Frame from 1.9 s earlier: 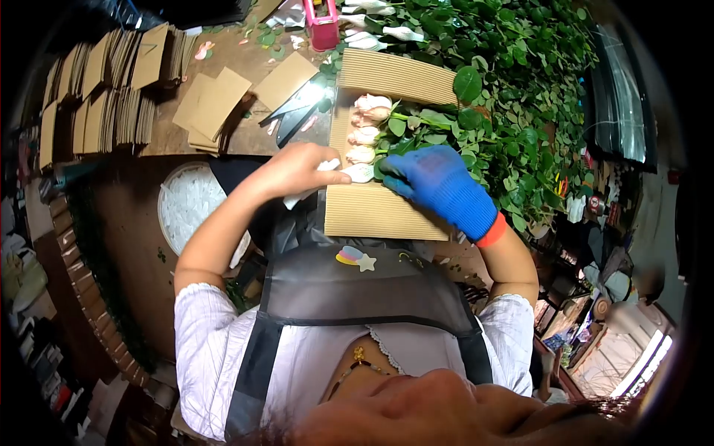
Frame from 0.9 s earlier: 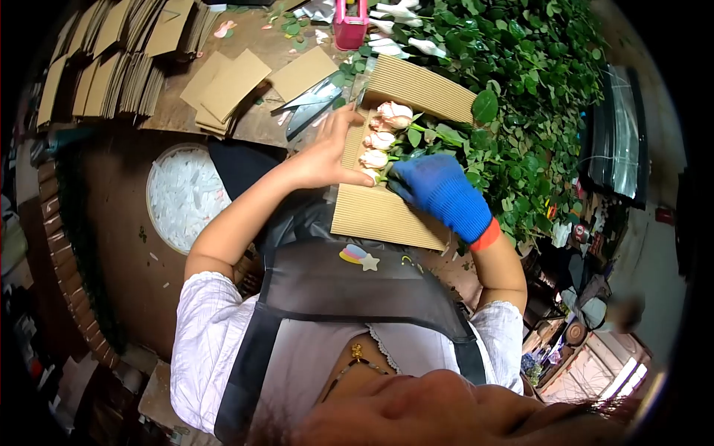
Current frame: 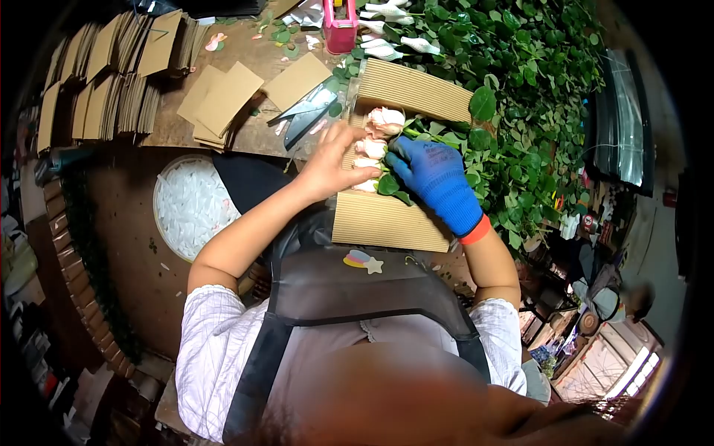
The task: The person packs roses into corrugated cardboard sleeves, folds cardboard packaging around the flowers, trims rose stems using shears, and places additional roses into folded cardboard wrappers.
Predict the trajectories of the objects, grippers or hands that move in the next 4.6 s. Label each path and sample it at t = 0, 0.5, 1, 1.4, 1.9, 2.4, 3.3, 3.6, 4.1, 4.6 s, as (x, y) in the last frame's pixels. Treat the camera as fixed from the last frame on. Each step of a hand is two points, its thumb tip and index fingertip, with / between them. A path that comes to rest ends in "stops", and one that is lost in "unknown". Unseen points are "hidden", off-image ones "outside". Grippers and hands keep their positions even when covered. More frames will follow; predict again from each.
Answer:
flat cardboard divider: (297, 80) (297, 80) (297, 80) (297, 80) (297, 80) (319, 69) (388, 161) (389, 162) (387, 145) (383, 125)
left hand: (374, 176)/(365, 136) (377, 161)/(367, 143) (384, 142)/(370, 126) (383, 142)/(367, 135) (326, 110)/(319, 91) (311, 75)/(302, 63) (375, 179)/(401, 122) (377, 176)/(399, 122) (390, 153)/(390, 138) (367, 189)/(383, 163)
right hand: (392, 158)/(399, 147) (394, 142)/(404, 127) (400, 154)/(404, 140) (401, 142)/(396, 121) (436, 152)/(433, 126) (425, 162)/(429, 132) (421, 212)/(423, 222) (412, 242)/(416, 218) (406, 150)/(412, 143) (422, 103)/(420, 80)

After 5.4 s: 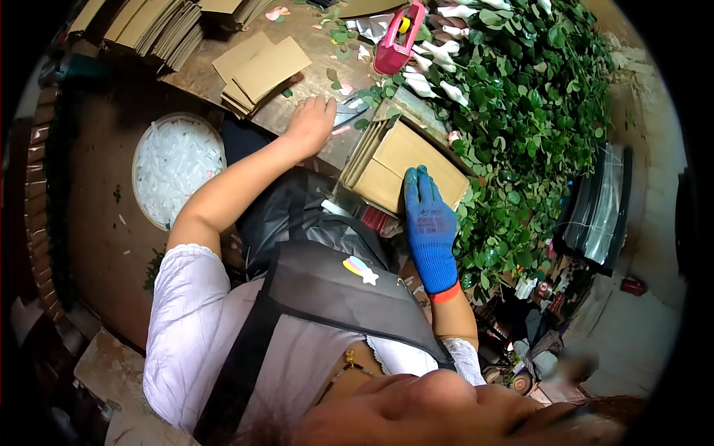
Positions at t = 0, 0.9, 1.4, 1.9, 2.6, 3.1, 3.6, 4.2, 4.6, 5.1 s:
corrugated cardboard wrapper with roses: (406, 169) (404, 167) (401, 168) (403, 167) (407, 168) (444, 191) (428, 186) stops
grey stapler: (347, 110) (348, 155) (302, 172) (320, 179) (364, 110) (446, 224) (498, 223) (457, 240) (512, 231) (397, 105)
left hand: (335, 125)/(333, 98) (328, 172)/(335, 150) (297, 157)/(306, 144) (319, 166)/(321, 160) (346, 98)/(352, 95) (391, 243)/(404, 173) (414, 217)/(452, 182) (417, 217)/(448, 190) (437, 236)/(448, 172) (356, 115)/(373, 90)
right hand: (420, 201)/(415, 169) (419, 204)/(415, 170) (420, 204)/(416, 169) (422, 202)/(414, 167) (417, 202)/(416, 170) (360, 226)/(403, 167) (453, 221)/(468, 209) (427, 253)/(445, 242) (439, 254)/(458, 213) (447, 218)/(446, 198)

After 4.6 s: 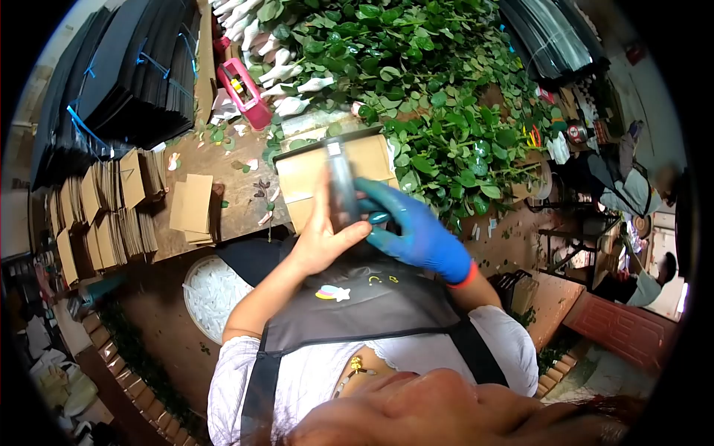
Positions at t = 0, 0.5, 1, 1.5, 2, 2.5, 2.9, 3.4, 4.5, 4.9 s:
corrugated cardboard wrapper with roses: (335, 178) (335, 178) (334, 181) (343, 180) (368, 169) (363, 168) (360, 168) (350, 170) (339, 184) (339, 184)
grey stapler: (340, 182) (269, 161) (261, 174) stops
left hand: (359, 219)/(328, 162) (272, 175)/(263, 149) (243, 103)/(248, 113) (269, 124)/(265, 138) (319, 169)/(304, 181) (326, 198)/(306, 161) (341, 207)/(335, 155) (295, 189)/(295, 180) (262, 128)/(272, 127) (259, 112)/(262, 118)
right hand: (369, 233)/(363, 183) (372, 190)/(359, 175) (352, 203)/(336, 188) (352, 204)/(336, 189) (371, 211)/(353, 196) (367, 208)/(348, 198) (354, 210)/(342, 190) (360, 205)/(346, 188) (251, 110)/(250, 119) (278, 153)/(287, 152)

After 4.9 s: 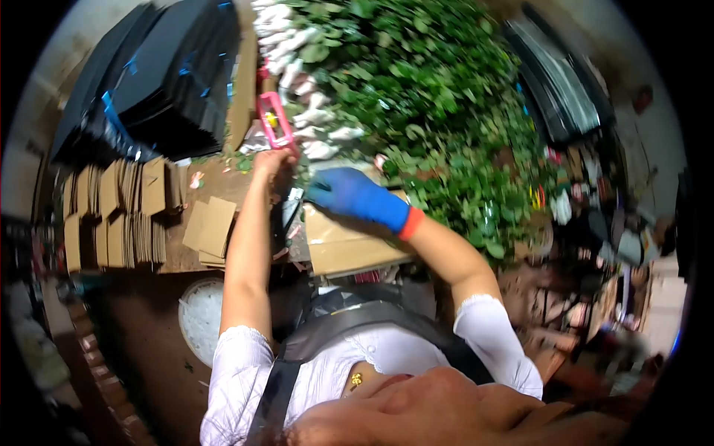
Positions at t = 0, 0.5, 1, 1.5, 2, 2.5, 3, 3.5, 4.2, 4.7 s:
corrugated cardboard wrapper with roses: (355, 236) (355, 236) (355, 236) (355, 236) (361, 220) (391, 223) (483, 265) (518, 327) (494, 317) (424, 267)
left hand: (289, 150)/(292, 157) (412, 179)/(406, 173) (402, 186)/(403, 173) (381, 184)/(384, 164) (257, 245)/(256, 236) (322, 217)/(343, 215) (453, 327)/(490, 276) (486, 336)/(517, 309) (472, 320)/(492, 299) (406, 346)/(401, 206)
right hand: (310, 196)/(317, 196) (457, 247)/(442, 248) (399, 269)/(394, 269) (408, 273)/(410, 265) (299, 285)/(290, 269) (372, 365)/(372, 346) (529, 313)/(514, 292) (539, 368)/(539, 353) (514, 349)/(513, 333) (494, 295)/(516, 279)

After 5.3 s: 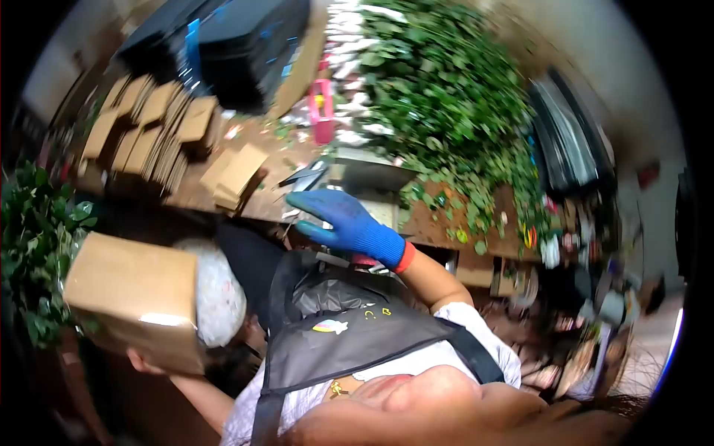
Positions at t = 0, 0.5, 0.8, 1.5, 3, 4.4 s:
corrugated cardboard wrapper with roses: (136, 299) (176, 381) (207, 424) (240, 403) hidden hidden
yellow and orange shears: (529, 236) hidden hidden hidden (528, 233) (458, 137)
left hand: (129, 341)/(133, 314) (174, 399)/(176, 402) (207, 441)/(210, 443) (247, 433)/(244, 436) (379, 229)/(373, 218) (469, 149)/(434, 86)
right hand: (303, 229)/(293, 197) (308, 246)/(289, 233) (310, 243)/(293, 233) (317, 240)/(298, 227) (521, 243)/(525, 242) (456, 190)/(453, 169)

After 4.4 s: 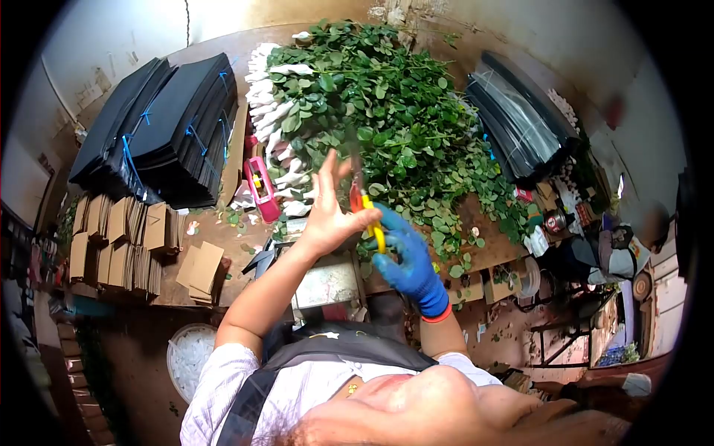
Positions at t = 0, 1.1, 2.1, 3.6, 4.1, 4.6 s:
yellow and orange shears: (364, 206) (368, 130) (366, 134) (395, 64) (355, 61) (376, 74)
left hand: (380, 214)/(333, 153) (331, 228)/(313, 228) stops
right hand: (378, 260)/(369, 240) (365, 135)/(381, 124) (366, 140)/(375, 129) (390, 70)/(400, 79) (349, 61)/(369, 66) (372, 75)/(387, 75)

